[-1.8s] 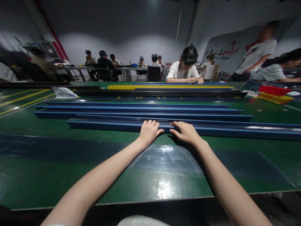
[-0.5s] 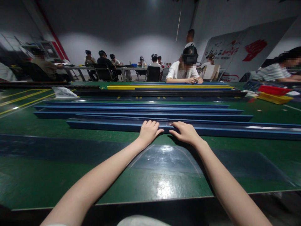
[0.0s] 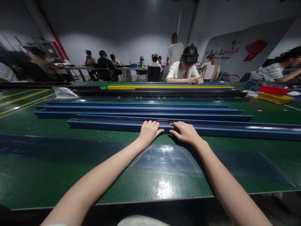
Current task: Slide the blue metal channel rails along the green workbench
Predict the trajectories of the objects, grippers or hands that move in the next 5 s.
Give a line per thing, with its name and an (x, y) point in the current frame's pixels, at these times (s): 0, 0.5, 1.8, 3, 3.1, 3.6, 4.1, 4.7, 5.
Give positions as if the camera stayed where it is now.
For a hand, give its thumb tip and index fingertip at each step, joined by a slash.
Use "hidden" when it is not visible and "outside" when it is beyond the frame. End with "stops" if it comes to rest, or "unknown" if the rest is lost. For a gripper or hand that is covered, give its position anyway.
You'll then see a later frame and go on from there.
blue metal channel rail: (183, 127) (184, 128) (184, 128) (184, 128) (184, 128) (189, 128) (190, 128) (189, 128) (194, 128)
right hand: (170, 131)/(170, 126) (171, 130)/(171, 126) (173, 128)/(174, 129) (170, 128)/(172, 129) (170, 128)/(172, 129) (176, 128)/(177, 129) (174, 129)/(176, 129) (171, 128)/(174, 128) (175, 128)/(179, 129)

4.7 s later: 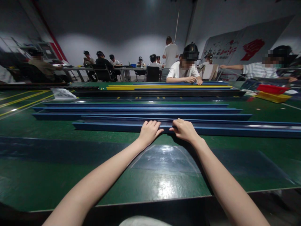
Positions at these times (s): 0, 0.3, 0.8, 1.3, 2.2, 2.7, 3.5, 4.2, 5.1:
blue metal channel rail: (189, 127) (194, 128) (195, 127) (195, 127) (198, 129) (198, 128) (201, 129) stops

